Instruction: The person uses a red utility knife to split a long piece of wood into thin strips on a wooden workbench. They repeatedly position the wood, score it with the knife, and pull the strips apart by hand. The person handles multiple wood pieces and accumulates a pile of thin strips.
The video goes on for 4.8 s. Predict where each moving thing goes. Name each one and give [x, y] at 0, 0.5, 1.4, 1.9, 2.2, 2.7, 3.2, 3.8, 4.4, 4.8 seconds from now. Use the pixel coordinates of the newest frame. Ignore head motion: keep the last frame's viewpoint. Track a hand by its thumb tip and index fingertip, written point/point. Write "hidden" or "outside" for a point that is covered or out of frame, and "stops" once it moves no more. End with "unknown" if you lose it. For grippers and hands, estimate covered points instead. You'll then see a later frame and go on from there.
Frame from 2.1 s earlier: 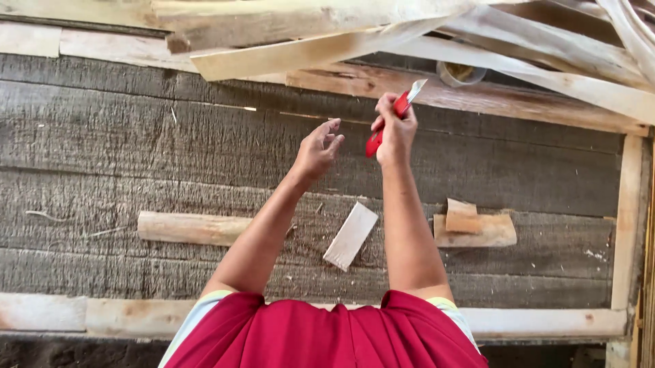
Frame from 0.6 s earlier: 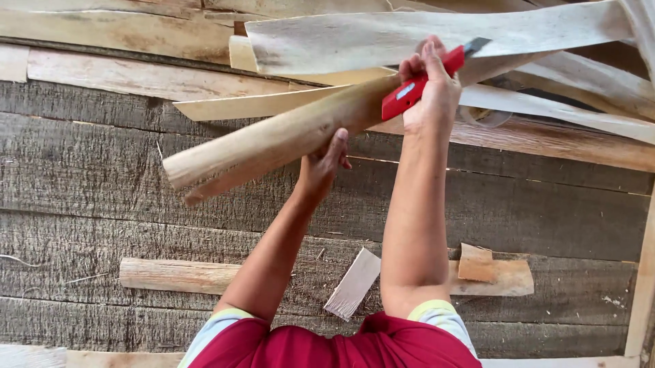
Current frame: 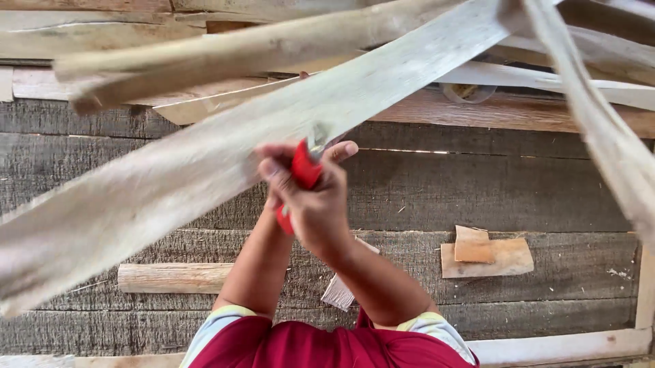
red utility knife: [304, 176] [388, 202] [477, 265] [505, 291] [515, 297] [522, 260] [520, 239] [464, 219] [331, 271] [320, 252]
pale wood strip with dark pointed tip: [256, 141] [230, 189] [288, 218] [289, 235] [318, 257] [331, 253] [331, 253] [331, 253] [328, 277] [321, 285]
long wavy wood strip with knots: [602, 128] [602, 128] [583, 307] [596, 305] [598, 287] [506, 171] [406, 159] [374, 166] [364, 174] [364, 174]
left hand: [315, 135]/[305, 140] [316, 168]/[283, 129] [277, 250]/[239, 209] [246, 247]/[248, 209] [282, 254]/[283, 278] [344, 187]/[331, 125] [309, 193]/[302, 158] [324, 203]/[319, 187] [275, 267]/[287, 223] [261, 272]/[243, 238]
right hand: [260, 163]/[262, 150] [360, 186]/[369, 177] [532, 254]/[528, 238] [568, 275]/[546, 259] [579, 280]/[549, 261] [578, 237]/[553, 234] [576, 221]/[575, 210] [477, 200]/[477, 203] [333, 283]/[336, 279] [312, 272]/[321, 238]

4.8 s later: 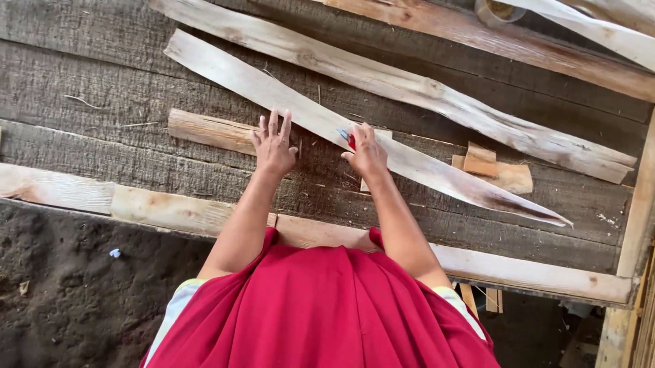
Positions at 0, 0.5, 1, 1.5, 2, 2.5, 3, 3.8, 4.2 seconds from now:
red utility knife: [351, 141] [346, 135] [360, 145] [376, 173] [386, 168] [320, 156] [380, 179] [366, 196] [327, 163]
pale wood strip with dark pointed tip: [358, 138] [335, 137] [358, 142] [399, 132] [433, 139] [415, 145] [443, 146] [461, 147] [441, 148]
small pale rectangular wood piece: [377, 155] [377, 155] [376, 161] [376, 166] [378, 181] [380, 184] [381, 180] [371, 190] [324, 159]
left hand: [296, 151]/[288, 113] [248, 133]/[243, 111] [264, 143]/[268, 114] [294, 146]/[297, 113] [310, 146]/[313, 115] [254, 146]/[251, 140] [301, 167]/[298, 132] [304, 165]/[301, 128] [272, 152]/[277, 128]
right hand: [341, 158]/[354, 130] [344, 158]/[347, 139] [360, 161]/[365, 139] [368, 185]/[389, 169] [382, 173]/[386, 173] [312, 174]/[314, 135] [371, 190]/[392, 175] [357, 208]/[386, 187] [316, 176]/[331, 160]

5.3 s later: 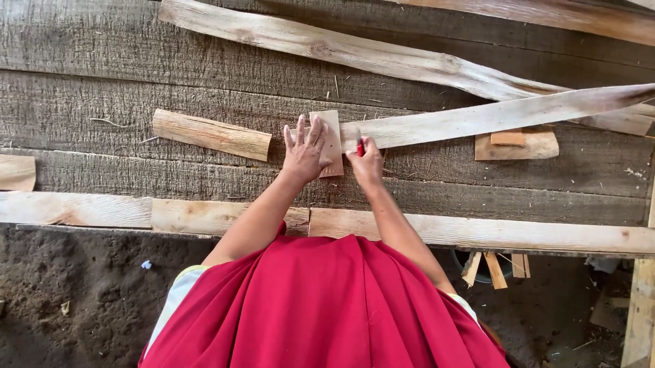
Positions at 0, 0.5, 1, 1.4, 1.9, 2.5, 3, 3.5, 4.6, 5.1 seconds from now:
red utility knife: [360, 148] [366, 151] [355, 152] [350, 149] [354, 173] [361, 205] [352, 170] [360, 185] [358, 169] [363, 199]
right hand: [348, 156]/[355, 148] [363, 138]/[365, 135] [349, 141]/[353, 142] [341, 142]/[347, 140] [340, 145]/[342, 144] [343, 175]/[346, 176] [339, 142]/[342, 142] [338, 161]/[342, 157] [337, 141]/[343, 142] [343, 167]/[346, 166]

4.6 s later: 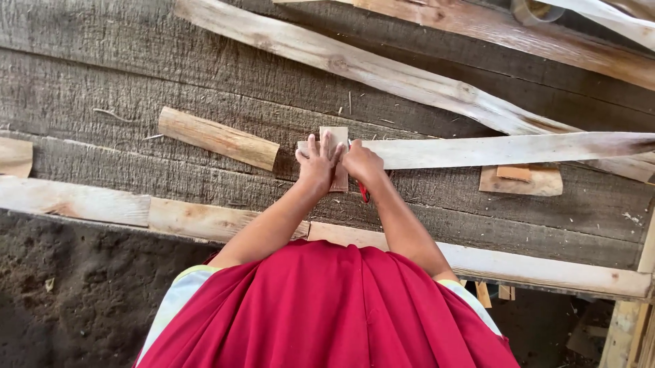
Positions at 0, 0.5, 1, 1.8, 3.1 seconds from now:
red utility knife: [362, 188] [365, 219] [359, 186] [363, 197] [398, 207]
small pale rectangular wood piece: [335, 158] [333, 158] [333, 157] [334, 159] [354, 144]
left hand: [332, 178]/[339, 148] [338, 178]/[338, 150] [331, 177]/[339, 148] [330, 175]/[339, 151] [312, 148]/[300, 123]
right hand: [344, 158]/[350, 158] [348, 185]/[350, 183] [358, 157]/[360, 152] [342, 161]/[350, 167] [355, 172]/[360, 162]

